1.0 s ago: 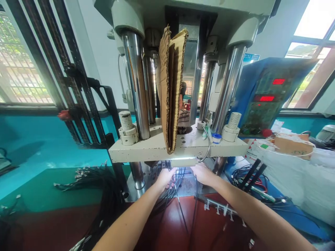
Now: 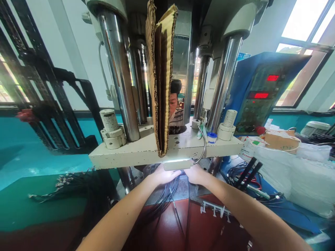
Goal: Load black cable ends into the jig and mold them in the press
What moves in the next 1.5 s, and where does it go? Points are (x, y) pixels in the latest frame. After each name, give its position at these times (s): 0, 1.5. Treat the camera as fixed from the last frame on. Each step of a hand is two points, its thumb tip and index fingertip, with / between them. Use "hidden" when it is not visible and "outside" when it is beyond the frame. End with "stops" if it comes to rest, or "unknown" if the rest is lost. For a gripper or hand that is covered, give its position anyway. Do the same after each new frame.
left hand: (181, 171)/(182, 168) (171, 176)/(173, 168)

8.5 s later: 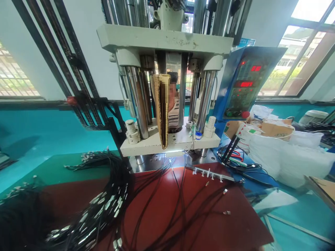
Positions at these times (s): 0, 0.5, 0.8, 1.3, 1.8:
white plastic runner strip: (209, 174) (209, 174) (209, 174) (206, 173) (275, 180)

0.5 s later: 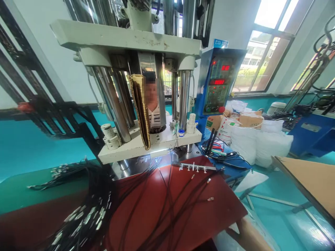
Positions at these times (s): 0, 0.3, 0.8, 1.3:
white plastic runner strip: (195, 167) (195, 167) (192, 167) (245, 162)

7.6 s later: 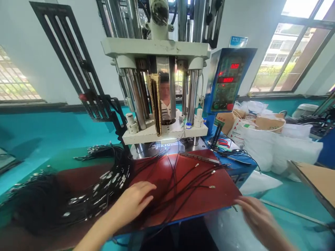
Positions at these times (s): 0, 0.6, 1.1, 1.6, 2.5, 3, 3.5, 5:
metal jig bar: (200, 158) (200, 158) (200, 158) (200, 158) (200, 158) (200, 158) (196, 163) (202, 166)
bunch of black cables: (178, 192) (178, 192) (189, 174) (201, 183) (199, 182) (192, 189) (182, 181) (187, 187)
left hand: (153, 196)/(158, 189) (189, 186)/(186, 176) (186, 179)/(189, 179) (205, 190)/(204, 190) (209, 183)/(208, 187) (206, 180)/(205, 186) (195, 170)/(190, 173) (201, 171)/(197, 178)
right hand: (230, 207)/(222, 202) (200, 200)/(192, 199) (203, 189)/(198, 186) (230, 150)/(218, 155) (209, 155)/(198, 163) unknown

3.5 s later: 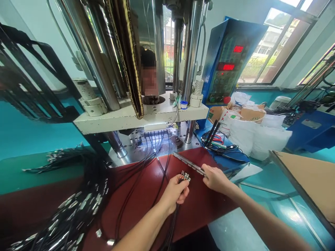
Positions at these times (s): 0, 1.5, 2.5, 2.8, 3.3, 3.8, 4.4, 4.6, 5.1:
metal jig bar: (191, 165) (198, 171) (195, 171) (195, 172) (191, 172) (195, 173) (189, 171) (191, 171) (186, 173)
bunch of black cables: (177, 195) (184, 202) (183, 202) (183, 201) (182, 202) (183, 201) (181, 201) (182, 202) (178, 200)
left hand: (192, 181)/(186, 182) (198, 180)/(194, 187) (195, 178)/(194, 185) (194, 179)/(192, 184) (195, 182)/(191, 187) (189, 173)/(185, 180) (189, 174)/(187, 182) (185, 170)/(184, 180) (187, 173)/(183, 182)
right hand: (208, 177)/(205, 175) (205, 179)/(200, 171) (202, 181)/(197, 172) (202, 180)/(197, 173) (200, 182)/(195, 173) (202, 181)/(196, 173) (199, 183)/(193, 175) (201, 182)/(195, 175) (197, 185)/(191, 176)

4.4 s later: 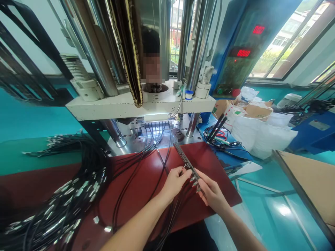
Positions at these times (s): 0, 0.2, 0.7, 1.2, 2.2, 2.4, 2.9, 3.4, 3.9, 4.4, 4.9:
metal jig bar: (189, 165) (191, 166) (186, 167) (190, 167) (203, 187) stops
metal jig bar: (157, 123) (157, 123) (157, 123) (157, 123) hidden hidden hidden hidden (157, 132) (161, 146) (163, 150)
bunch of black cables: (146, 151) (146, 151) (146, 151) (146, 151) (155, 139) (156, 139) (156, 138) (160, 143) (170, 163) (178, 179) (180, 178)
bunch of black cables: (179, 195) (180, 196) (176, 195) (179, 196) (159, 163) stops
left hand: (190, 169)/(187, 176) (185, 164)/(183, 174) (187, 167)/(182, 176) (166, 154)/(165, 147) (163, 146)/(156, 144) (163, 145)/(156, 144) (161, 144)/(156, 143) (159, 132)/(160, 140) (174, 161)/(185, 149) (183, 184)/(197, 167) (189, 174)/(192, 180)
right hand: (199, 178)/(193, 169) (201, 177)/(195, 169) (197, 180)/(191, 171) (199, 179)/(199, 177) unknown

